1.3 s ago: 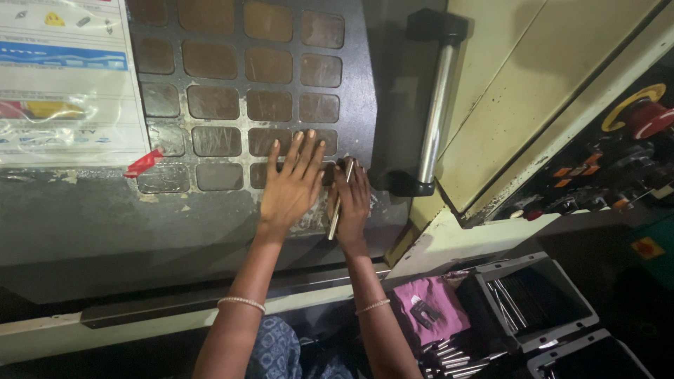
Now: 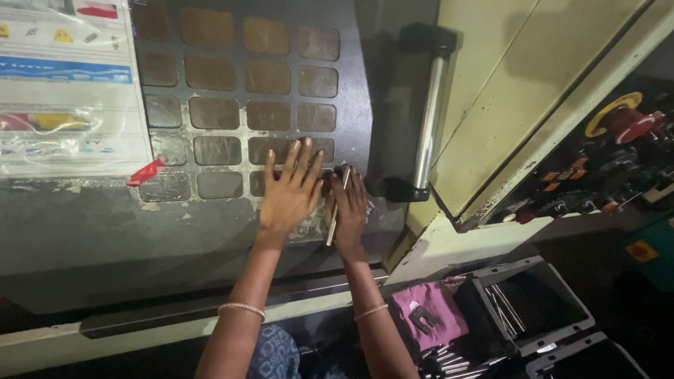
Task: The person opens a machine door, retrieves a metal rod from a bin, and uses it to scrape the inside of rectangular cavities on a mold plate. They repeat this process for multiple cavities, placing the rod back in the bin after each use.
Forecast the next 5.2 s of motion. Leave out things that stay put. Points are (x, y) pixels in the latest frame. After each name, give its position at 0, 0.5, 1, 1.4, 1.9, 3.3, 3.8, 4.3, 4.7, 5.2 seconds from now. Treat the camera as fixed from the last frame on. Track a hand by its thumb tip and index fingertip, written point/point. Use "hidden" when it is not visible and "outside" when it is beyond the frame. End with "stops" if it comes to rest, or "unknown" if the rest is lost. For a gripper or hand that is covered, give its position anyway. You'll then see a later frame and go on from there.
gray sliding machine door with grid window: (217, 151) (217, 151) (217, 151) (234, 147) stops
shiny metal rod: (337, 206) (341, 217) (418, 294) (446, 316) (438, 327) (438, 328) (435, 327) stops
left hand: (321, 183)/(321, 153) (321, 181)/(320, 151) (403, 178)/(390, 147) (422, 159)/(411, 148) (418, 160)/(409, 145) (408, 159)/(395, 148) stops
right hand: (334, 195)/(335, 175) (334, 199)/(342, 180) (421, 280)/(413, 281) (456, 307)/(442, 293) (448, 317)/(430, 302) (448, 319)/(431, 311) (447, 317)/(427, 310) stops

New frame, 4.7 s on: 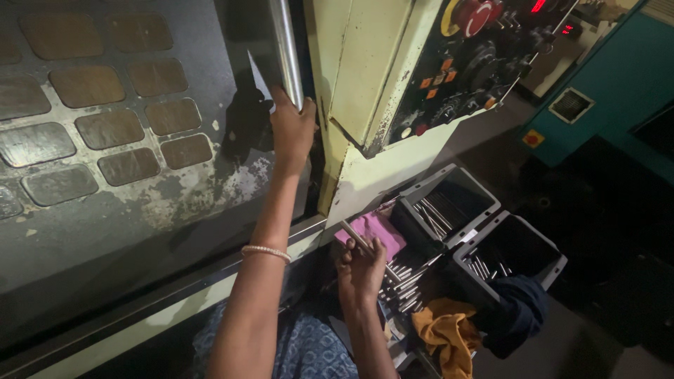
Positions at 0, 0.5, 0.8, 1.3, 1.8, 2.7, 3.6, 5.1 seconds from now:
right hand: (378, 240)/(362, 240) (376, 239)/(360, 240) (374, 236)/(358, 242) (375, 238)/(358, 243) (373, 239)/(357, 242) (370, 238)/(357, 238) (369, 238)/(357, 235) (364, 238)/(355, 236)

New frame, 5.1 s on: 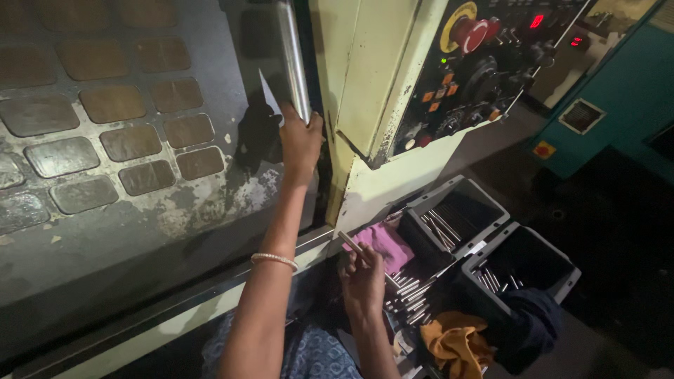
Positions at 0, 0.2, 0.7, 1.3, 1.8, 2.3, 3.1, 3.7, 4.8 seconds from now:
gray sliding machine door with grid window: (130, 142) (130, 141) (129, 141) (121, 145) (115, 150) (145, 151) (179, 131) (290, 90) (307, 61)
shiny metal rod: (369, 259) (368, 258) (369, 260) (378, 248) (370, 223) (368, 200) (270, 135) hidden (304, 96)
left hand: (315, 111)/(299, 108) (314, 114)/(298, 107) (315, 113)/(301, 108) (310, 112)/(288, 104) (278, 127)/(263, 118) (244, 133)/(228, 127) (241, 63)/(212, 53) (326, 35)/(303, 22) (337, 15)/(315, 4)
right hand: (370, 248)/(361, 246) (370, 247)/(361, 246) (375, 248)/(361, 248) (388, 237)/(375, 235) (378, 209)/(366, 210) (385, 181)/(370, 189) (270, 110)/(258, 123) (341, 79)/(320, 82) (311, 78)/(314, 90)

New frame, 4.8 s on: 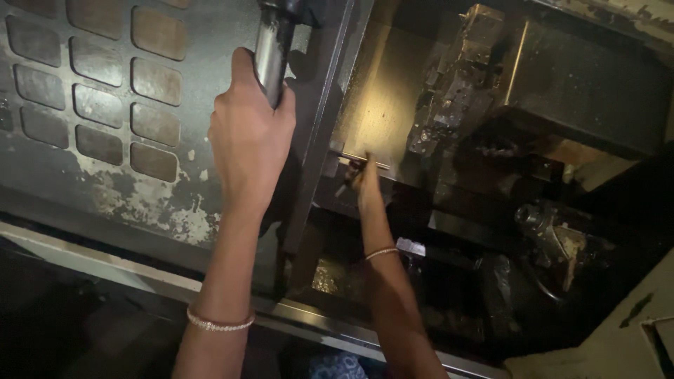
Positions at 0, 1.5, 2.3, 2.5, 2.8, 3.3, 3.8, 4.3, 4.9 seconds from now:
gray sliding machine door with grid window: (121, 132) (226, 140) (339, 174) (377, 177) (329, 182) (395, 170) (495, 177) (543, 192) (551, 201)
shiny metal rod: (364, 161) (370, 157) (436, 173) (436, 173) (436, 173) hidden hidden hidden hidden
shiny metal rod: (348, 182) (400, 168) (440, 215) (454, 258) (473, 319) (556, 329) outside outside outside
left hand: (281, 93)/(245, 65) (324, 96)/(303, 80) (444, 144)/(433, 130) (457, 193)/(449, 182) (413, 207)/(404, 207) (490, 183)/(475, 178) (610, 221)/(591, 212) outside/(662, 243) outside/(670, 234)
right hand: (367, 148)/(360, 162) (383, 155)/(389, 154) (435, 202)/(431, 202) (451, 243)/(444, 246) (472, 300)/(469, 301) (558, 307)/(551, 303) outside outside outside

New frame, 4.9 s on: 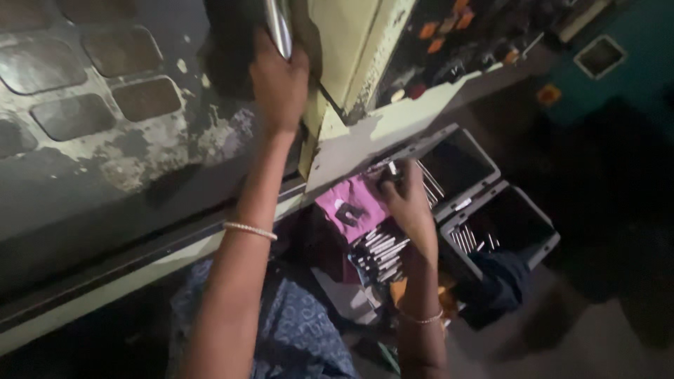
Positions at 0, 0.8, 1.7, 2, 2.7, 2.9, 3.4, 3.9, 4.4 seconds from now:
gray sliding machine door with grid window: (79, 74) (10, 122) stops
shiny metal rod: (393, 171) hidden (328, 259) (323, 260) (262, 265) (259, 271) (281, 282) (263, 274) (273, 281)
black U-shaped snap gauge: (350, 215) (347, 209) (284, 246) (256, 256) (259, 262) (257, 269) (263, 276) (258, 273) (262, 277)
left hand: (298, 42)/(274, 27) (280, 140)/(245, 114) (266, 230)/(283, 239) (238, 239)/(255, 254) (239, 242)/(248, 273) (237, 248)/(245, 276) (246, 251)/(257, 260) (242, 248)/(253, 268) (250, 249)/(263, 265)
right hand: (386, 182)/(396, 161) (332, 213)/(352, 195) (339, 218)/(332, 226) (336, 240)/(326, 245) (267, 271)/(268, 257) (264, 277)/(262, 265) (269, 294)/(280, 284) (270, 280)/(266, 269) (274, 289)/(272, 281)

